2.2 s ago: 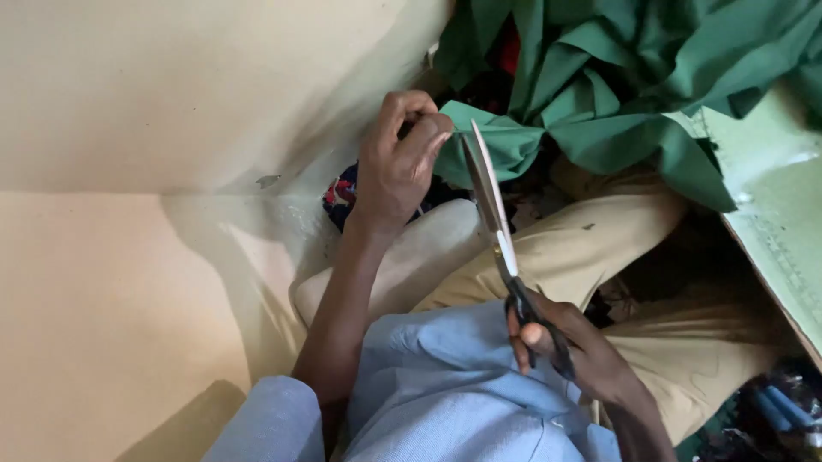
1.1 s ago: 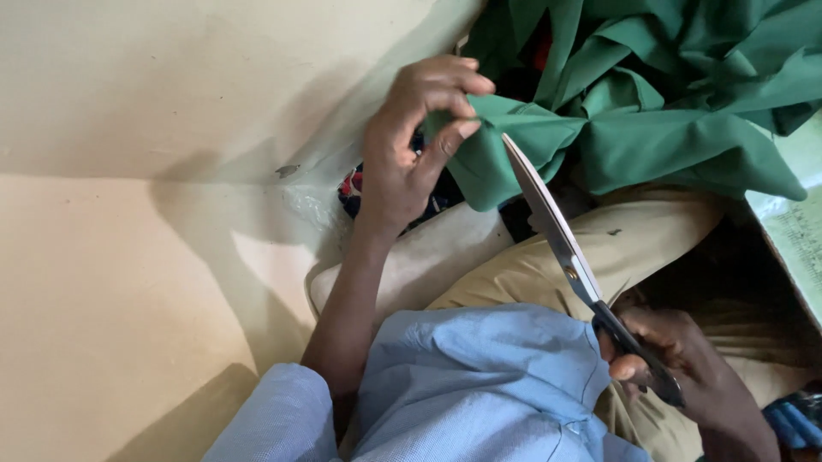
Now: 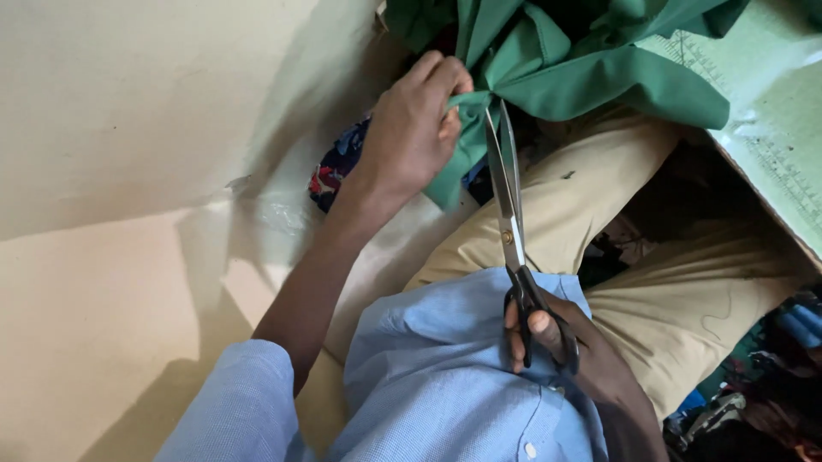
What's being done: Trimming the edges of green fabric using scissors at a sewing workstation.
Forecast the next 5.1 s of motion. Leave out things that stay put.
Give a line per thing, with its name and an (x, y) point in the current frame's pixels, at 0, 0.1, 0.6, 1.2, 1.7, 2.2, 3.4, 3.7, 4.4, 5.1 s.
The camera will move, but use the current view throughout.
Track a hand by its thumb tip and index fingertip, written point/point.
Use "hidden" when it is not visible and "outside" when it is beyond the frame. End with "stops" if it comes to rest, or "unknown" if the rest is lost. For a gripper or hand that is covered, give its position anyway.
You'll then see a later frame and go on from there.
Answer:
black-handled tailor's scissors: (510, 237) (509, 236) (509, 234) (522, 242) (560, 247) (525, 220) (604, 248) (648, 250) (516, 272) (497, 260)
green fabric: (546, 71) (546, 69) (553, 49) (549, 54) (569, 55) (540, 32) (587, 72) (623, 50) (563, 64) (534, 38)
left hand: (445, 111)/(461, 98) (456, 111)/(471, 95) (466, 89)/(458, 107) (456, 87)/(445, 89) (489, 117)/(485, 102) (428, 84)/(434, 92) (519, 142)/(498, 141) (571, 113)/(560, 109) (452, 115)/(448, 105) (441, 104)/(433, 111)
right hand: (531, 314)/(504, 327) (534, 314)/(505, 326) (539, 332)/(518, 338) (531, 331)/(539, 342) (564, 335)/(566, 353) (544, 315)/(543, 314) (601, 336)/(598, 344) (637, 338)/(606, 350) (567, 377)/(514, 376) (535, 370)/(509, 361)

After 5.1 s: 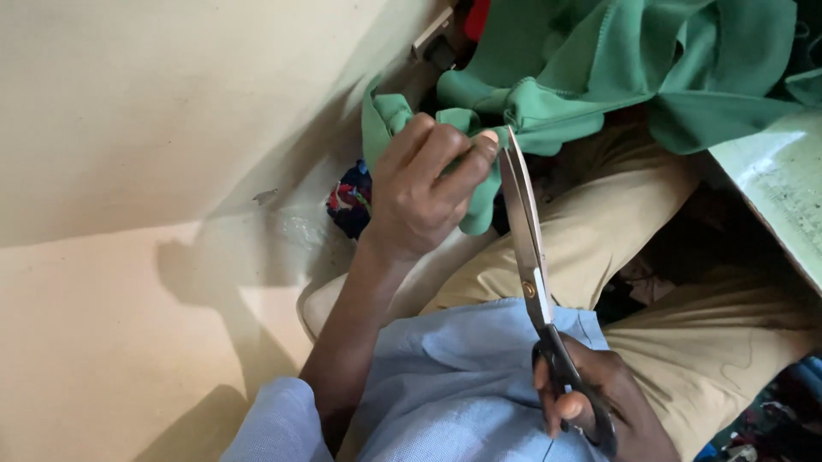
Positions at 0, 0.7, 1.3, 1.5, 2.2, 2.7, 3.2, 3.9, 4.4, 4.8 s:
black-handled tailor's scissors: (532, 289) (570, 288) (568, 258) (581, 257) (627, 278) (624, 266) (626, 259) (636, 290) (656, 245) (683, 239)
green fabric: (591, 83) (610, 93) (608, 81) (614, 77) (634, 98) (689, 91) (712, 64) (704, 81) (713, 67) (722, 40)
left hand: (494, 137)/(485, 143) (500, 128)/(511, 122) (500, 122)/(497, 138) (503, 111)/(494, 144) (549, 158)/(516, 154) (619, 124)/(625, 96) (651, 95)/(624, 123) (630, 106)/(665, 93) (636, 73)/(656, 77) (648, 61)/(661, 80)
right hand: (572, 404)/(538, 392) (593, 385)/(568, 395) (586, 353)/(582, 350) (603, 357)/(602, 349) (627, 371)/(625, 384) (641, 355)/(589, 357) (640, 349)/(600, 358) (630, 366)/(616, 397) (667, 339)/(632, 343) (683, 332)/(675, 345)

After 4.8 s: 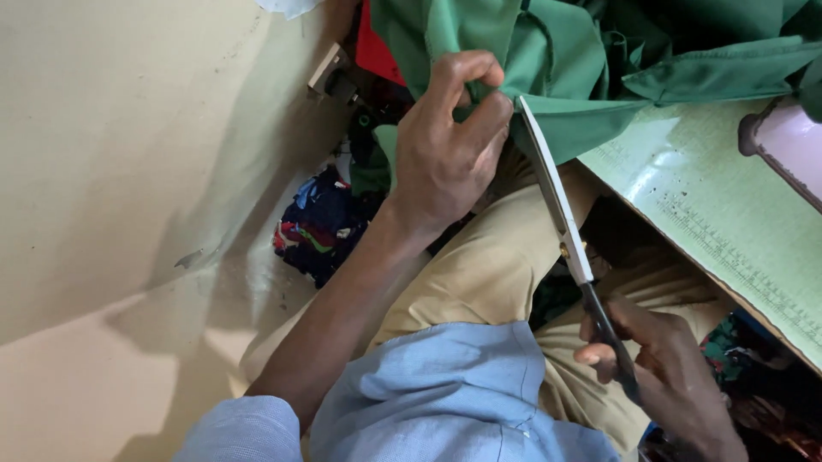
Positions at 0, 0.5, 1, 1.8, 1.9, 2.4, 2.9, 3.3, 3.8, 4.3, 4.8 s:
black-handled tailor's scissors: (573, 249) (656, 300) outside (700, 271) (669, 281) (517, 329) (489, 341) (475, 326) (485, 327) (490, 336) (508, 299)
green fabric: (546, 71) (552, 91) (602, 57) (493, 181) (477, 185) (450, 204) (471, 190) (498, 165) (482, 170) (485, 162) (500, 148)
left hand: (492, 94)/(501, 115) (510, 113)/(505, 107) (571, 63)/(555, 55) (387, 226)/(381, 197) (401, 237)/(400, 212) (399, 200)/(398, 201) (437, 195)/(428, 193) (442, 180)/(434, 181) (434, 189)/(430, 203) (429, 187)/(439, 176) (445, 150)/(451, 150)
right hand: (580, 346)/(586, 352) (672, 406)/(642, 409) outside (789, 360)/(752, 377) (756, 373)/(710, 401) (513, 417)/(522, 447) (506, 446)/(497, 446) (500, 435)/(479, 432) (496, 434)/(497, 443) (507, 429)/(494, 438) (524, 395)/(506, 392)

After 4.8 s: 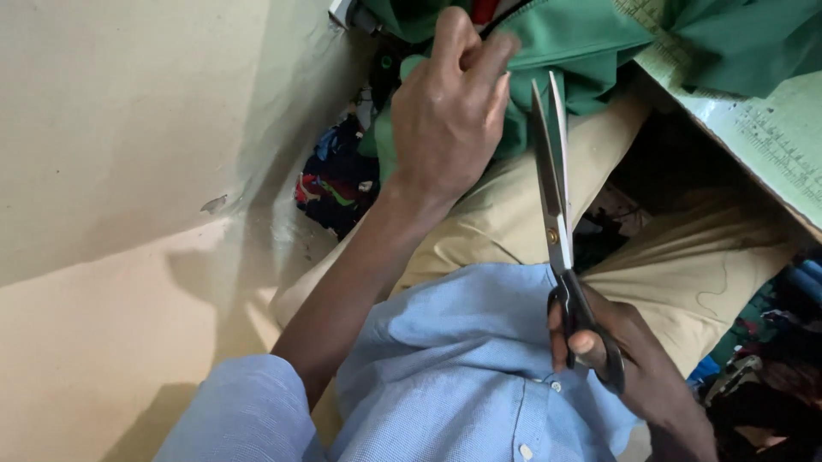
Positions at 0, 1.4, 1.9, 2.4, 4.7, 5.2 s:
black-handled tailor's scissors: (556, 236) (656, 228) (627, 212) (623, 223) (772, 301) (656, 253)
green fabric: (559, 58) (634, 68) (684, 25) (713, 10) hidden (501, 86)
left hand: (491, 67)/(501, 60) (614, 62)/(585, 52) (612, 59)/(635, 28) (639, 47)/(625, 51) unknown
right hand: (576, 333)/(549, 335) (639, 320)/(620, 330) (657, 308)/(596, 315) (647, 320)/(599, 331) (771, 412)/(692, 390) (651, 349)/(615, 351)

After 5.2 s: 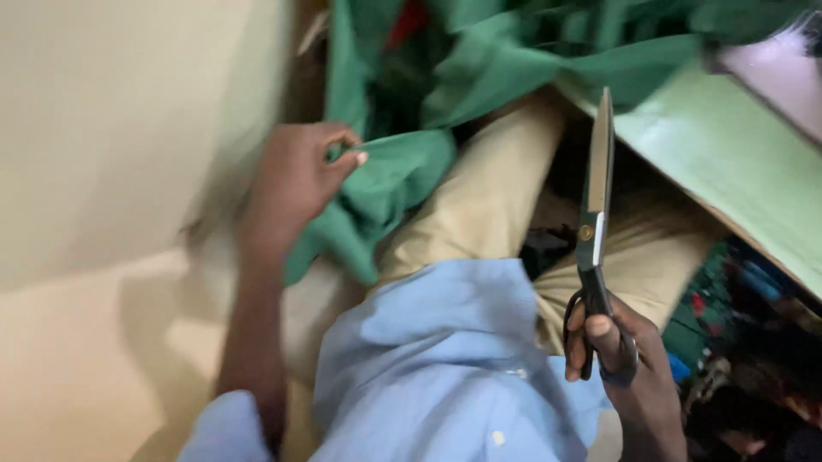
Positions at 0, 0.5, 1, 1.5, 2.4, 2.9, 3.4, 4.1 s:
black-handled tailor's scissors: (590, 234) (425, 260) (461, 233) (494, 249) (475, 268) (478, 276) (488, 278) (530, 289)
green fabric: (450, 103) (411, 87) (384, 97) (412, 104) (482, 92) (470, 90) stops
left hand: (364, 158)/(356, 156) (302, 152)/(297, 151) (299, 144)/(300, 153) (332, 163)/(326, 141) (422, 148)/(412, 139) (410, 140)/(408, 162) (422, 145)/(414, 141) (407, 137)/(422, 140)
right hand: (593, 315)/(568, 327) (449, 346)/(461, 341) (488, 321)/(506, 308) (516, 332)/(534, 338) (512, 352)/(491, 365) (502, 364)/(495, 377) (499, 362)/(511, 378) (582, 377)/(529, 383)

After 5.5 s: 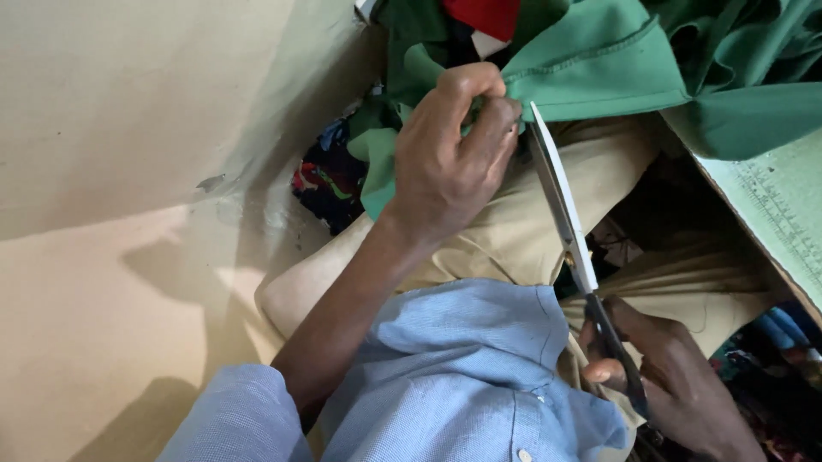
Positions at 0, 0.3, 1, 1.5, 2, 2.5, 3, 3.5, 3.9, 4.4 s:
black-handled tailor's scissors: (579, 259) (599, 253) (640, 279) (618, 273) (620, 271) (605, 267) (674, 306) (707, 337) (620, 295) (464, 290)
green fabric: (604, 71) (600, 78) (682, 75) (723, 81) (725, 67) (695, 65) (730, 54) (629, 92) (558, 118) (506, 134)
left hand: (501, 99)/(501, 120) (509, 91)/(509, 114) (600, 113)/(567, 108) (630, 117)/(651, 94) (685, 100)/(654, 112) (652, 92)/(637, 100) (680, 88)/(692, 68) unknown
right hand: (581, 362)/(583, 353) (601, 353)/(616, 343) (633, 381)/(597, 371) (641, 382)/(564, 363) (647, 378)/(573, 365) (594, 356)/(575, 372) (655, 392)/(611, 393) (684, 431)/(632, 415) (604, 402)/(573, 401) (471, 404)/(472, 382)

